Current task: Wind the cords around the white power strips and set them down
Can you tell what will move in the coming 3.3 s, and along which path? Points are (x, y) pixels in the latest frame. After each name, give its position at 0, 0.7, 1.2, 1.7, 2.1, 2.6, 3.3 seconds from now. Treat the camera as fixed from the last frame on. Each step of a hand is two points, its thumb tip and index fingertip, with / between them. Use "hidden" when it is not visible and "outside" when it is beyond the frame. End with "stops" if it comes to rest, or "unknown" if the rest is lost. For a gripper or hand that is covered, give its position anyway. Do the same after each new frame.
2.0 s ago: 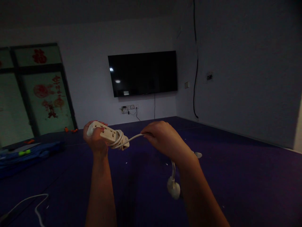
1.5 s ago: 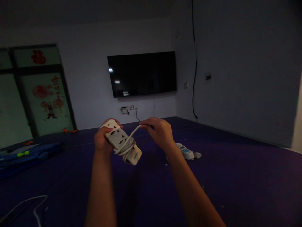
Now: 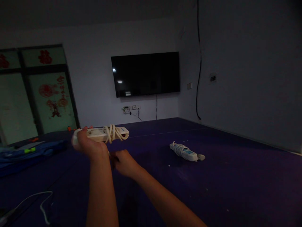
cream-white power strip with cord: (102, 134) (128, 132) (131, 135) (136, 144) (135, 144) (144, 133) (150, 118)
right hand: (112, 162)/(109, 167) (134, 141)/(131, 142) (135, 133)/(133, 130) (138, 130)/(135, 130) (140, 127)/(134, 128) (146, 129)/(140, 123) (147, 134)/(147, 124)

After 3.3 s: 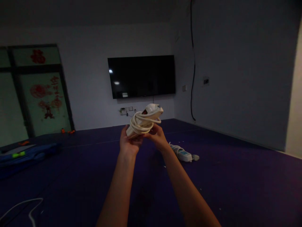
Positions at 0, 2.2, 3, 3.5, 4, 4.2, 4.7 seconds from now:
cream-white power strip with cord: (144, 120) (196, 150) stops
left hand: (130, 126)/(133, 125) (121, 124)/(124, 123) (113, 123)/(116, 122) (127, 123)/(132, 125) (148, 202)/(147, 181) (151, 204)/(150, 182) (149, 205)/(151, 184)
right hand: (142, 136)/(143, 126) (199, 145)/(202, 152) (195, 146)/(201, 152) (150, 177)/(144, 167) (144, 198)/(134, 188) (143, 200)/(135, 197) (146, 203)/(137, 199)

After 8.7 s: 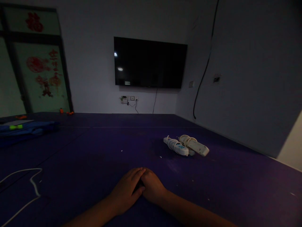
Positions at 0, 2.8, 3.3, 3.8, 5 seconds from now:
left hand: (141, 188)/(147, 171) outside unknown
right hand: (140, 188)/(132, 181) (135, 180)/(130, 172) stops

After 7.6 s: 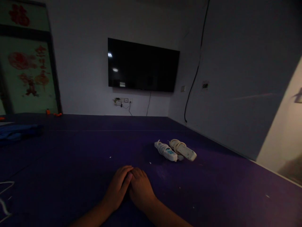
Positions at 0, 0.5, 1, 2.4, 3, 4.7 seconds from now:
white power strip with blue label: (166, 151) (166, 151) (164, 151) (119, 167) (115, 173) (109, 177)
left hand: (130, 176)/(134, 170) (130, 175)/(133, 169) (132, 175)/(135, 172) (119, 180)/(128, 179) (116, 177)/(130, 182) (111, 171)/(116, 170)
right hand: (130, 185)/(125, 175) (158, 157)/(159, 149) (167, 158)/(170, 148) (131, 169)/(125, 177) (125, 179)/(125, 181) unknown

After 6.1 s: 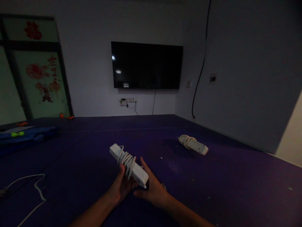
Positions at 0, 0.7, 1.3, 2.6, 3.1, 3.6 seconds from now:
left hand: (123, 164)/(135, 161) (120, 164)/(135, 161) (122, 163)/(136, 162) (127, 162)/(131, 163) (127, 163)/(135, 164) (130, 170)/(138, 164)
right hand: (134, 196)/(140, 159) (133, 200)/(142, 158) (136, 187)/(142, 157) (167, 162)/(156, 155) (148, 175)/(139, 167) (144, 182)/(138, 160)

